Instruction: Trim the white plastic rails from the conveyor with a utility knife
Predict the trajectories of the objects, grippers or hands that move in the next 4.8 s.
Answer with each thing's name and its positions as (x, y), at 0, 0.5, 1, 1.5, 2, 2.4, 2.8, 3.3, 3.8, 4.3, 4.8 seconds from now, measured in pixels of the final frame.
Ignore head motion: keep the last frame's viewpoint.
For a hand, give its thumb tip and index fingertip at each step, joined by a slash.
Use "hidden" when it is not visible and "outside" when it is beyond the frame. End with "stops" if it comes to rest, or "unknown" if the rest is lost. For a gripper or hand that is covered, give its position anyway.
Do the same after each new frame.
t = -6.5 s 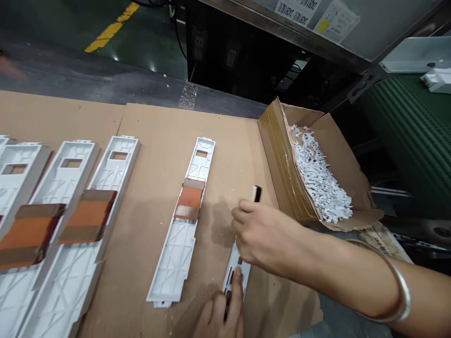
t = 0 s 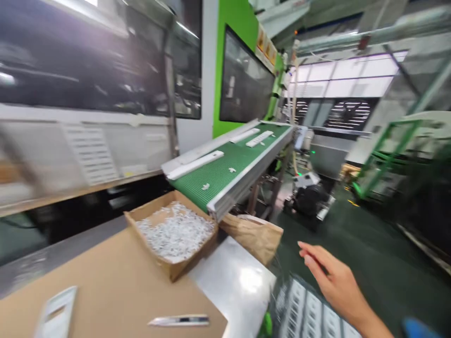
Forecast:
utility knife: (180, 321) (180, 321) (180, 321) (178, 304) outside outside outside outside outside outside outside
white plastic rail with square cutout: (196, 164) (197, 160) (92, 166) outside hidden hidden hidden hidden hidden hidden hidden
right hand: (302, 258)/(294, 244) (179, 165)/(180, 160) (103, 188)/(73, 157) (128, 316)/(132, 301) outside unknown

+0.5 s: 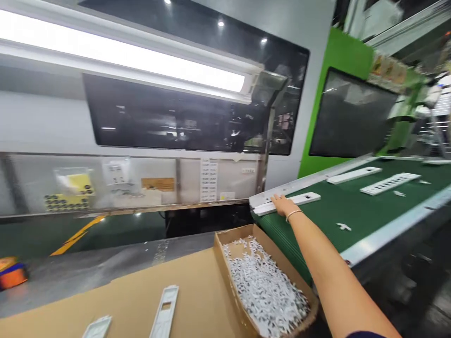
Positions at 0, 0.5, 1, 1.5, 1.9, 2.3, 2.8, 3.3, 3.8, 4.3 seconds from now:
white plastic rail with square cutout: (288, 203) (224, 201) outside hidden hidden hidden hidden hidden hidden hidden
right hand: (269, 205)/(270, 199) (230, 224)/(221, 195) outside outside unknown

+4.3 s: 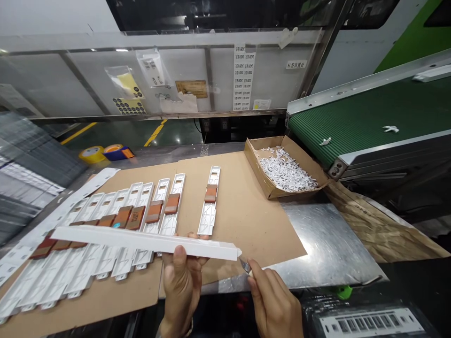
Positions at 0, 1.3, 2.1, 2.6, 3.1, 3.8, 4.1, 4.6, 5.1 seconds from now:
utility knife: (255, 280) (255, 278) (286, 264) (254, 296) (242, 293) (242, 298) (234, 316) (252, 286) (244, 279)
white plastic rail with square cutout: (149, 242) (156, 240) (160, 272) (190, 224) (191, 224) (195, 225) (192, 221) (188, 225) (164, 227)
left hand: (183, 245)/(183, 233) (187, 241)/(192, 237) (152, 246)/(189, 236) (194, 228)/(199, 221) (197, 231)/(202, 222) (198, 232)/(205, 224) (200, 228)/(201, 224) (206, 234)/(191, 221) (209, 237)/(175, 228)
right hand: (252, 280)/(248, 258) (254, 277)/(252, 256) (261, 265)/(265, 266) (252, 284)/(242, 298) (236, 292)/(241, 311) (233, 292)/(239, 313) (226, 304)/(234, 325) (249, 287)/(240, 264) (243, 283)/(240, 257)

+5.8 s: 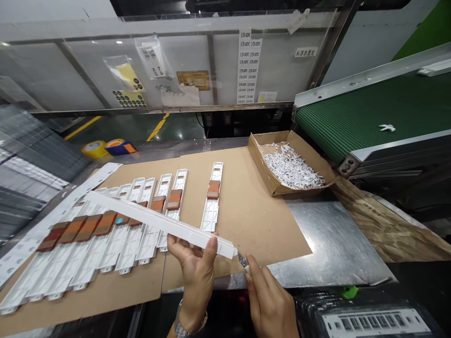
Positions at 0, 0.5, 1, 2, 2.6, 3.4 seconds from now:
utility knife: (250, 273) (247, 278) (268, 260) (267, 216) (261, 208) (258, 209)
white plastic rail with square cutout: (163, 223) (166, 223) (176, 224) (243, 231) stops
left hand: (213, 234)/(176, 224) (212, 234)/(176, 223) (213, 235)/(180, 223) (241, 247)/(239, 223) (245, 233)/(249, 227) (246, 234)/(249, 228)
right hand: (248, 279)/(246, 254) (246, 281)/(244, 255) (265, 263)/(262, 241) (264, 214)/(261, 211) (256, 206)/(258, 212) (254, 206)/(257, 213)

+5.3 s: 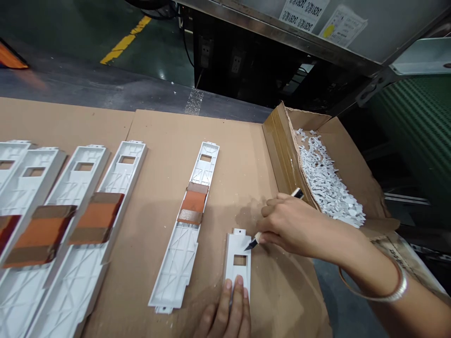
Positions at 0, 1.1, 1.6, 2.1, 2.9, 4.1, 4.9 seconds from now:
utility knife: (275, 219) (288, 268) outside (287, 315) (266, 309) (259, 242) (258, 275)
white plastic rail with square cutout: hidden (236, 313) outside (229, 321) (232, 320) (233, 315) (230, 317)
right hand: (260, 234)/(272, 236) (276, 265)/(268, 258) outside/(437, 334) (288, 323)/(274, 296) (260, 313)/(260, 301) (249, 250)/(257, 261) (244, 279)/(250, 269)

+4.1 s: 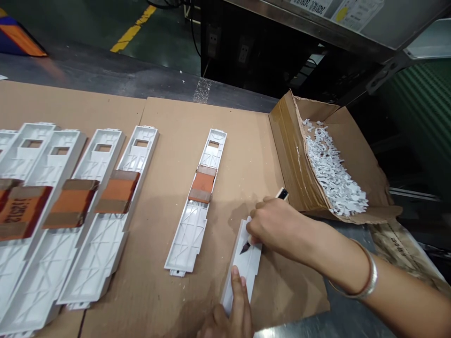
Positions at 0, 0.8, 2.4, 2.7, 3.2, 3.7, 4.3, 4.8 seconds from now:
utility knife: (264, 222) (262, 251) outside outside outside outside outside outside
white plastic rail with square cutout: (238, 286) (236, 288) outside outside outside outside hidden hidden
left hand: (239, 308)/(240, 282) (240, 306)/(241, 279) outside outside outside outside unknown
right hand: (254, 228)/(262, 237) (249, 254)/(255, 246) outside outside outside unknown

